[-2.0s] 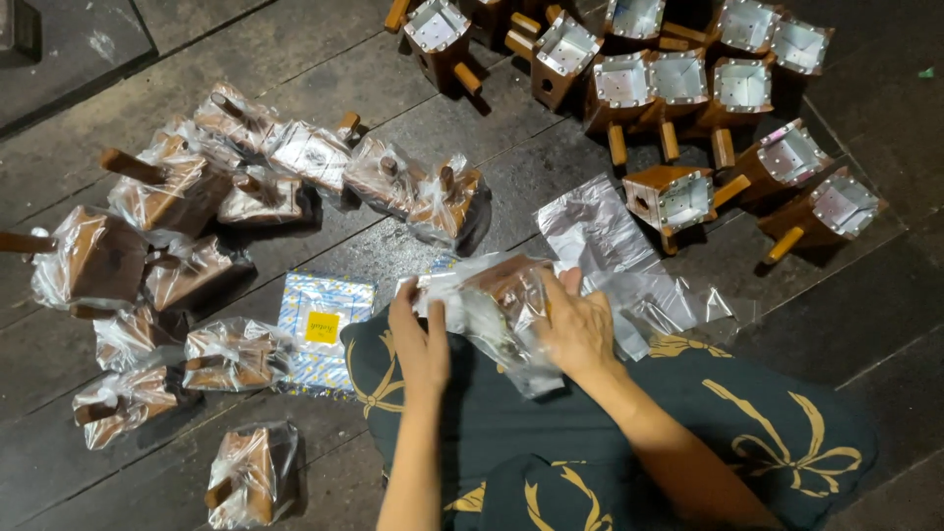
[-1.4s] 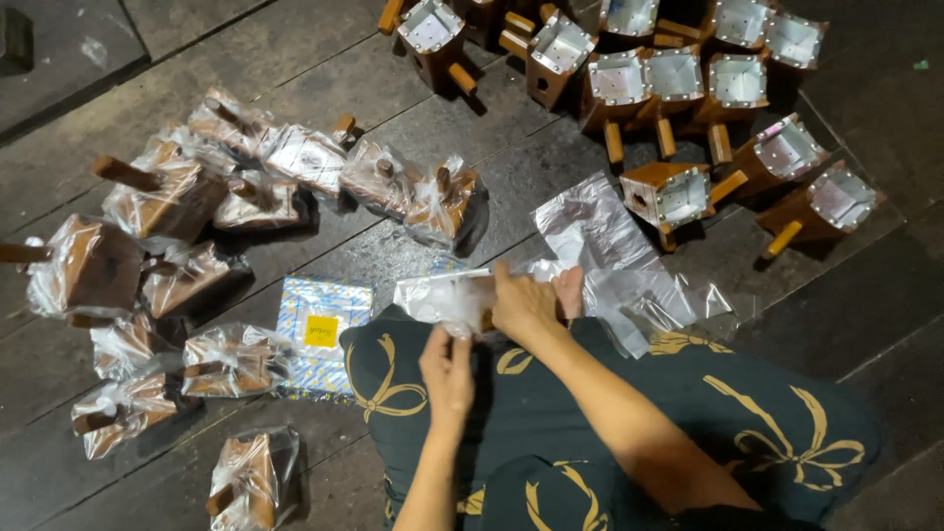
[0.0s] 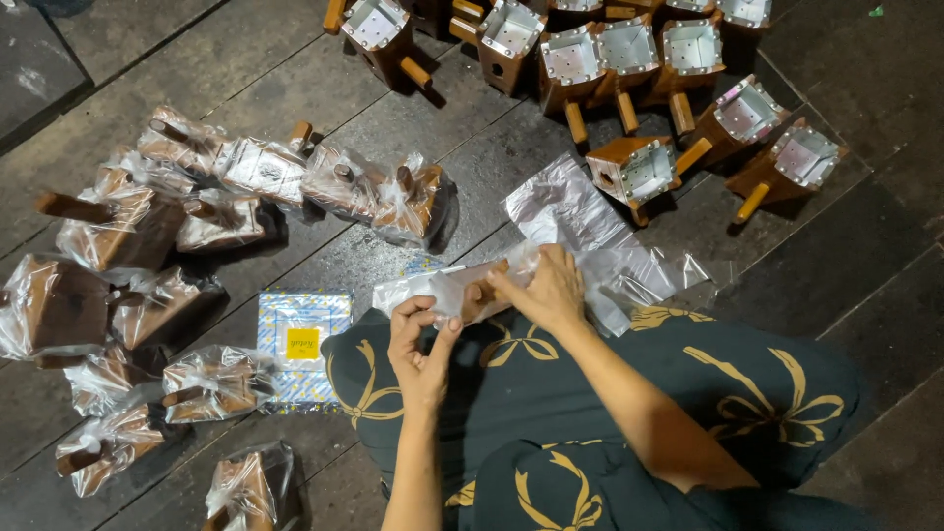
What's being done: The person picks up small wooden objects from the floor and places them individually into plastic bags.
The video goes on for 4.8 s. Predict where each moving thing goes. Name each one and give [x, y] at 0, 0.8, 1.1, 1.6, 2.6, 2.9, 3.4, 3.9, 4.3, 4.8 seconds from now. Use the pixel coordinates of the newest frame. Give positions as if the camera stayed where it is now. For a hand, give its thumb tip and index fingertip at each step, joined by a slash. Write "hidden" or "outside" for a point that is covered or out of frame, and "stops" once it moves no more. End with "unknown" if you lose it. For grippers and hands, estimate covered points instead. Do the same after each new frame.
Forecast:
clear plastic bag: [460, 292] [469, 285] [477, 280] [478, 273] [465, 289] [464, 293] [462, 290] stops
left hand: [457, 317]/[442, 325] [414, 273]/[422, 286] [459, 273]/[454, 257] [467, 266]/[466, 246] [450, 271]/[458, 253] [457, 270]/[466, 274] [423, 294]/[423, 287] [452, 274]/[457, 278] [463, 267]/[451, 259] [462, 275]/[447, 234]
right hand: [491, 274]/[528, 272] [505, 268]/[499, 271] [490, 259]/[498, 250] [473, 262]/[468, 259] [510, 278]/[459, 267] [492, 274]/[469, 270] [512, 275]/[510, 275] [488, 248]/[486, 247] [474, 252]/[464, 253] [471, 264]/[468, 257]

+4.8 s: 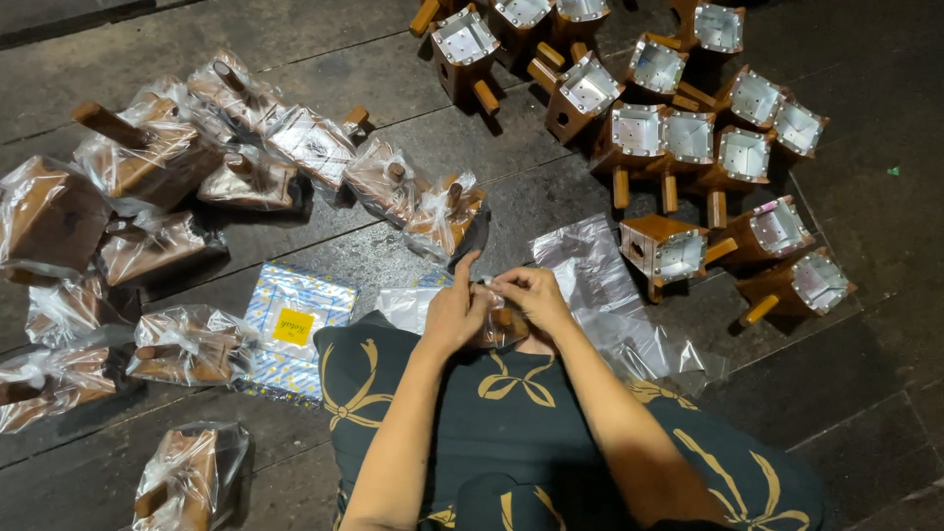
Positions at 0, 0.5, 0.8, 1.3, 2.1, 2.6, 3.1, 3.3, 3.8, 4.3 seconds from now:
small wooden box with handle and metal end: [499, 319] [492, 320] [490, 320] [494, 316] [505, 325] [295, 339] [57, 450] [116, 427] [125, 440] [125, 440]
clear plastic bag: [494, 313] [487, 315] [486, 316] [491, 310] [511, 318] [296, 332] [60, 443] [118, 421] [125, 440] [125, 440]
clear plastic bag: [652, 348] [652, 348] [652, 348] [652, 348] [652, 348] [652, 348] [652, 348] [652, 348] [644, 353] [602, 338]
left hand: [485, 298]/[480, 254] [483, 299]/[481, 266] [487, 295]/[481, 267] [486, 295]/[490, 289] [507, 327]/[512, 301] [307, 359]/[299, 332] [41, 464]/outside [97, 453]/[77, 447] [294, 387]/[237, 377] [495, 370]/[487, 338]
right hand: [492, 289]/[490, 282] [501, 301]/[494, 300] [497, 297]/[497, 291] [500, 291]/[500, 288] [533, 316]/[534, 303] [531, 315]/[529, 306] [557, 304]/[557, 289] [596, 312]/[615, 293] [602, 312]/[608, 313] [596, 341]/[612, 328]

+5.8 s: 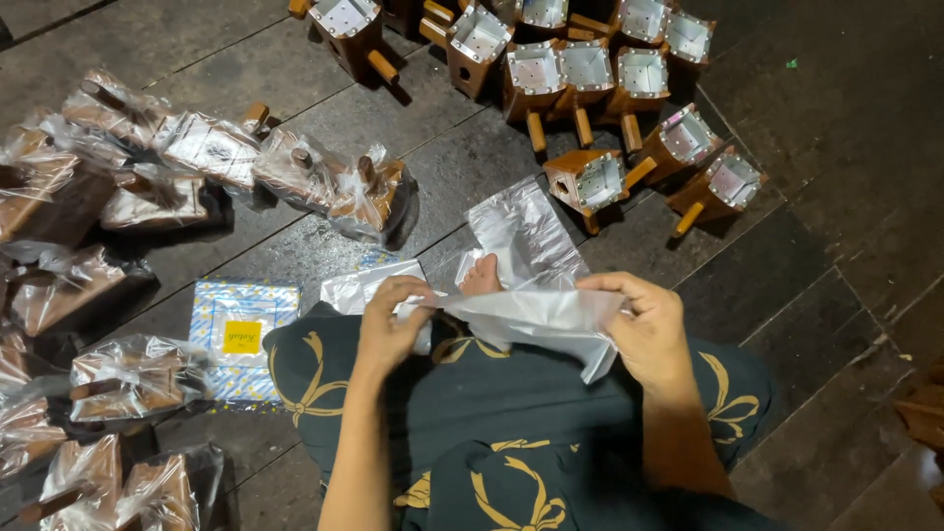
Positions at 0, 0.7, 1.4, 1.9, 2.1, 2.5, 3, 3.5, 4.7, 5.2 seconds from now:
clear plastic bag: [531, 317] [549, 332] [582, 316] [545, 286] [539, 301] [522, 304] [495, 307] [486, 290] [547, 287] [562, 317]
left hand: [430, 310]/[433, 299] [479, 313]/[491, 321] [533, 322]/[532, 320] [499, 318]/[498, 316] [509, 318]/[502, 308] [512, 326]/[499, 308] [440, 308]/[437, 302] [470, 291]/[461, 299] [504, 321]/[490, 340] [466, 327]/[474, 328]
right hand: [593, 315]/[575, 283] [594, 290]/[590, 280] [642, 259]/[635, 275] [628, 264]/[648, 243] [538, 307]/[539, 299] [504, 322]/[512, 331] [536, 299]/[537, 300] [479, 324]/[502, 292] [572, 230]/[591, 228] [568, 209]/[564, 210]

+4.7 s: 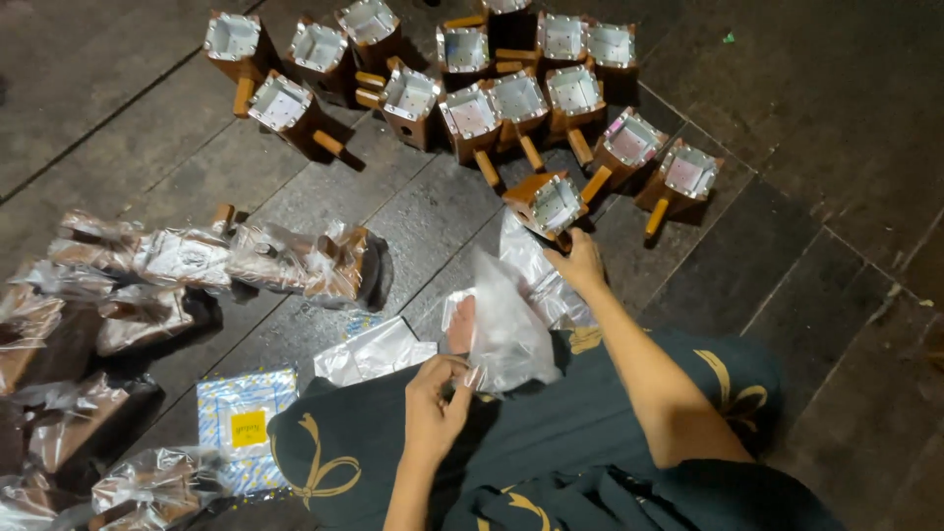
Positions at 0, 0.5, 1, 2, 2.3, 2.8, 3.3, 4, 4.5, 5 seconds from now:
small wooden box with handle and metal end: [546, 204] [539, 191] [584, 258] [486, 350] [479, 354] [492, 340] [479, 328] [482, 325] stops
clear plastic bag: [506, 332] [528, 359] [504, 364] [466, 324] [470, 324] [477, 331] [465, 324] [482, 323] [496, 327] [491, 324]
left hand: [476, 371]/[469, 391] [442, 384]/[449, 384] [443, 368]/[430, 361] [437, 358]/[438, 373] [460, 381]/[450, 401] [514, 386]/[518, 395] [464, 354]/[468, 350] [491, 375]/[491, 376] [476, 359]/[480, 360] [491, 365]/[491, 365]
right hand: [546, 251]/[566, 244] [538, 231]/[536, 232] [600, 306]/[603, 338] [529, 364]/[528, 348] [528, 361]/[528, 346] [521, 377]/[526, 364] [504, 340]/[519, 318] [534, 327]/[541, 341] [571, 310]/[564, 314] [530, 341]/[560, 334]

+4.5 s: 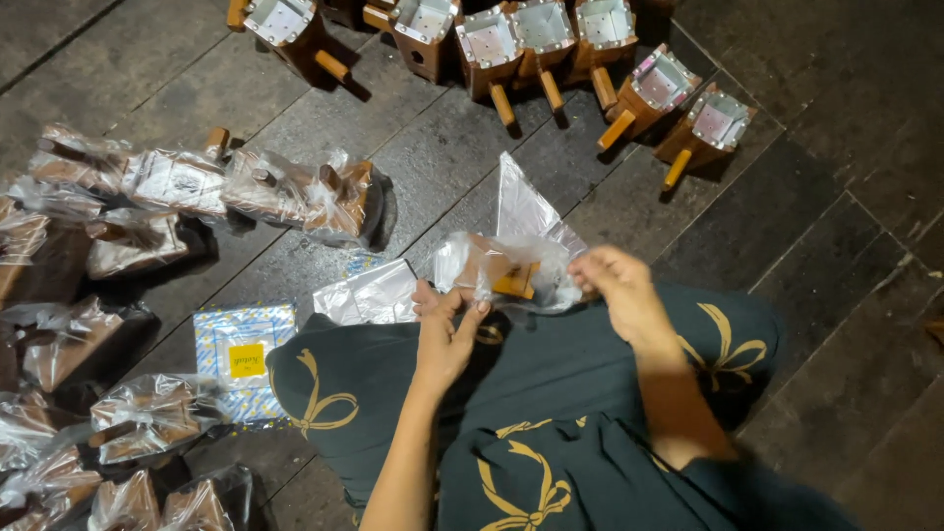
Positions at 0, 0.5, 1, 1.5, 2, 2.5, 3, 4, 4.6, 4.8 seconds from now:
left hand: [483, 303]/[487, 304] [498, 309]/[498, 309] [490, 299]/[485, 303] [456, 233]/[464, 243] [493, 245]/[498, 230] [495, 254]/[480, 238] [490, 254]/[482, 237] [444, 270]/[449, 268] [490, 244]/[485, 240] [493, 244]/[484, 235]
right hand: [583, 258]/[575, 262] [536, 290]/[566, 285] [577, 248]/[568, 258] [549, 232]/[543, 232] [506, 207]/[501, 234] [512, 223]/[514, 208] [510, 254]/[499, 254] [543, 264]/[537, 265] [502, 236]/[505, 225] [501, 231]/[501, 228]

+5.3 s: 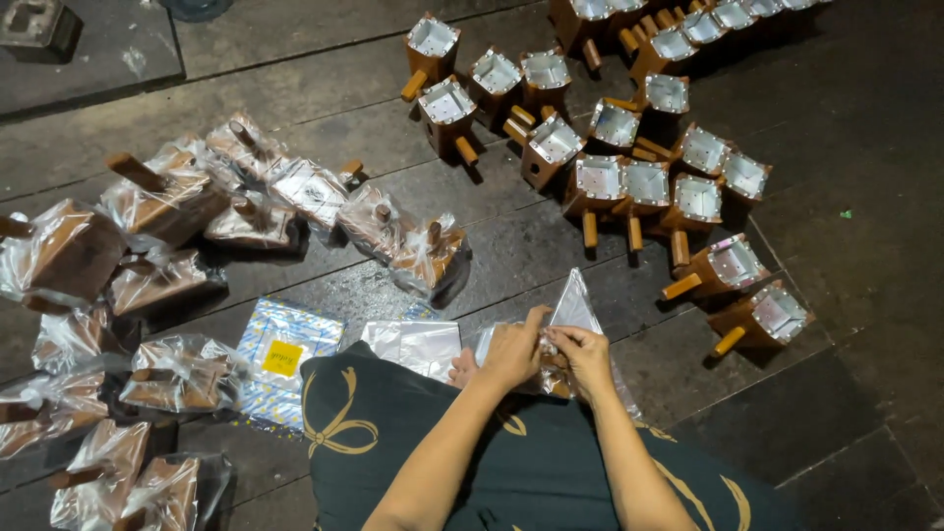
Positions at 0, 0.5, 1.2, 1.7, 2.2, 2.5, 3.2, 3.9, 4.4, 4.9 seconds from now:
small wooden box with handle and metal end: [550, 366] [545, 367] [545, 367] [548, 366] [523, 353] [374, 282] [259, 304] stops
clear plastic bag: [546, 361] [539, 362] [541, 361] [546, 358] [520, 349] [373, 278] [257, 301] stops
clear plastic bag: [577, 310] [577, 310] [577, 310] [577, 310] [577, 310] [574, 337] [576, 337] [581, 390] [539, 415] [562, 361]
left hand: [542, 347]/[548, 313] [536, 345]/[531, 317] [533, 344]/[544, 337] [532, 332]/[532, 333] [521, 348]/[534, 344] [364, 304]/[376, 289] [357, 321]/[320, 302] [530, 404]/[538, 380] [485, 353]/[505, 356] [514, 379]/[495, 354]
right hand: [547, 328]/[550, 323] [544, 352]/[540, 348] [545, 339]/[548, 337] [575, 349]/[577, 339] [593, 370]/[593, 361] [593, 371]/[592, 363] [591, 373]/[601, 375] [633, 377]/[644, 360] [573, 387]/[596, 353] [574, 389]/[587, 358]

